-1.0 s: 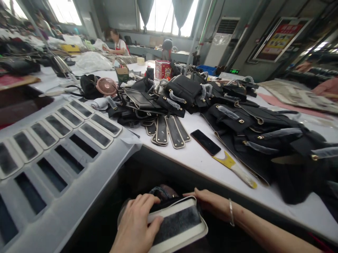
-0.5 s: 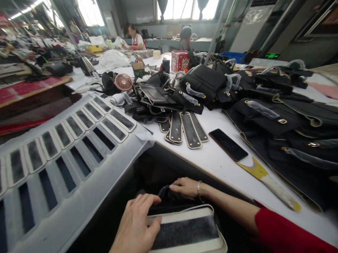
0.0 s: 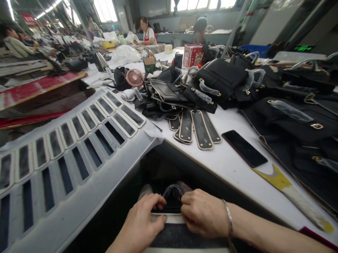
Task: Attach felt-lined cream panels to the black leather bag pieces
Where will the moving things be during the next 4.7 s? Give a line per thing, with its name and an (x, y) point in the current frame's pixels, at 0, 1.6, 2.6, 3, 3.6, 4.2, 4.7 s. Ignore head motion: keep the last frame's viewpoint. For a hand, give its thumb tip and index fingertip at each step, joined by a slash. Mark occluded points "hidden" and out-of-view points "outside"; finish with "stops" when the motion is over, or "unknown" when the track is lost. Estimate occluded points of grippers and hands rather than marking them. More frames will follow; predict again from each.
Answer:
black leather bag piece with felt-lined cream panel: (173, 232) (209, 233) (176, 219) (178, 231) (182, 234) (175, 239) (163, 245)
left hand: (160, 218)/(166, 209) (202, 214)/(211, 215) (203, 224)/(211, 214) (199, 226)/(206, 219) (170, 223)/(176, 208) (162, 223)/(166, 219) (161, 230)/(162, 220)

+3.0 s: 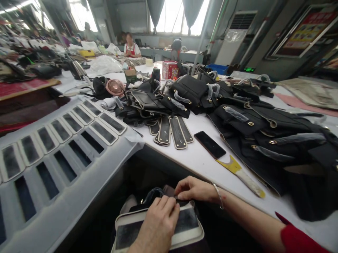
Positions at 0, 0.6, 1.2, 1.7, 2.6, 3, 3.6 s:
black leather bag piece with felt-lined cream panel: (156, 225) (159, 225) (153, 232) (142, 241) (142, 234) (139, 237) (138, 239)
left hand: (174, 215)/(180, 208) (147, 217)/(153, 202) (141, 219)/(145, 215) (140, 226)/(141, 217) (142, 201)/(147, 206) (141, 201)/(146, 205) (142, 203)/(146, 206)
right hand: (178, 198)/(175, 197) (160, 185)/(162, 199) (148, 204)/(156, 215) (137, 213)/(146, 222) (120, 216)/(121, 228) (112, 220)/(111, 225) (113, 223)/(113, 220)

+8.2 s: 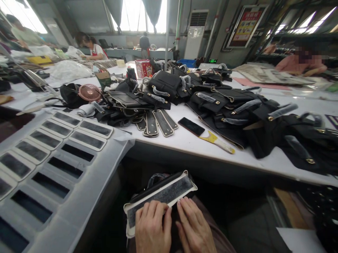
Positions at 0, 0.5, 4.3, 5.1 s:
black leather bag piece with felt-lined cream panel: (160, 200) (159, 199) (179, 184) (176, 189)
yellow curved-edge scraper: (217, 141) (217, 141) (217, 141) (222, 184)
left hand: (166, 209)/(170, 213) (147, 220)/(149, 221) (201, 187)/(196, 190) (194, 191)/(205, 190)
right hand: (183, 222)/(177, 206) (169, 231)/(162, 215) unknown

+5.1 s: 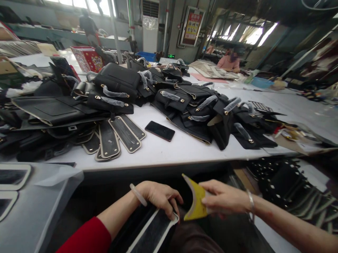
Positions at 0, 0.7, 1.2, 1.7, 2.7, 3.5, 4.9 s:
black leather bag piece with felt-lined cream panel: (153, 231) (153, 230) (154, 228) (154, 226) (140, 244) (152, 233) (155, 236)
yellow curved-edge scraper: (202, 200) (188, 227) (183, 226) (173, 224) (163, 250) (180, 205) (176, 184)
left hand: (175, 228)/(186, 209) (175, 227)/(183, 190) (172, 226)/(184, 191) (172, 224)/(183, 188) (163, 198)/(168, 193) (161, 203)/(169, 197) (158, 205)/(162, 217)
right hand: (205, 202)/(198, 200) (188, 218)/(195, 228) (183, 222)/(186, 233) (176, 224)/(183, 238) (166, 238)/outside (172, 203)/(163, 201) (171, 191)/(174, 191)

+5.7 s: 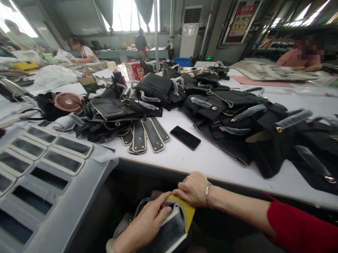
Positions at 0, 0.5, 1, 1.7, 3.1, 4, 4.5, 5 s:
black leather bag piece with felt-lined cream panel: (166, 229) (166, 231) (168, 233) (166, 240) outside (142, 245) outside outside
yellow curved-edge scraper: (187, 204) (189, 206) (192, 209) (192, 222) (180, 195) (141, 233) (118, 240) (105, 247)
left hand: (170, 207)/(174, 192) (170, 209)/(173, 196) (171, 210)/(175, 201) (172, 214)/(179, 212) (154, 212)/(159, 203) (119, 234)/(126, 230) unknown
right hand: (174, 190)/(184, 193) (173, 191)/(184, 195) (174, 194)/(185, 197) (176, 201)/(186, 206) (171, 205)/(173, 202) (133, 233)/(145, 224) (106, 245)/(121, 236) outside/(107, 241)

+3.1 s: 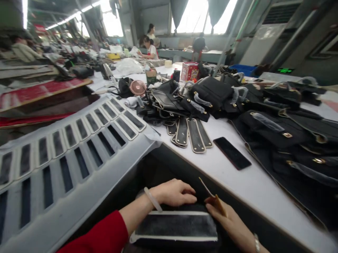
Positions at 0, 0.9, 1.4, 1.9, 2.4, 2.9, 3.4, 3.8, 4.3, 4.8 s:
black leather bag piece with felt-lined cream panel: (174, 226) (164, 219) (159, 221) (152, 225) (150, 224) (147, 223) (148, 225) (144, 225) (148, 231) (155, 223)
yellow curved-edge scraper: (215, 201) (174, 207) (156, 201) (147, 199) (143, 200) (142, 200) (145, 200) (147, 201) (154, 211) (146, 191)
left hand: (193, 199)/(196, 195) (149, 199)/(152, 199) unknown
right hand: (206, 204)/(204, 203) (168, 203)/(177, 204) (148, 198)/(157, 200) (139, 197)/(148, 196) (131, 199)/(140, 195) (129, 204)/(139, 197) (131, 207)/(141, 197) (135, 206)/(143, 198) (140, 210)/(150, 206) (143, 195)/(149, 200)

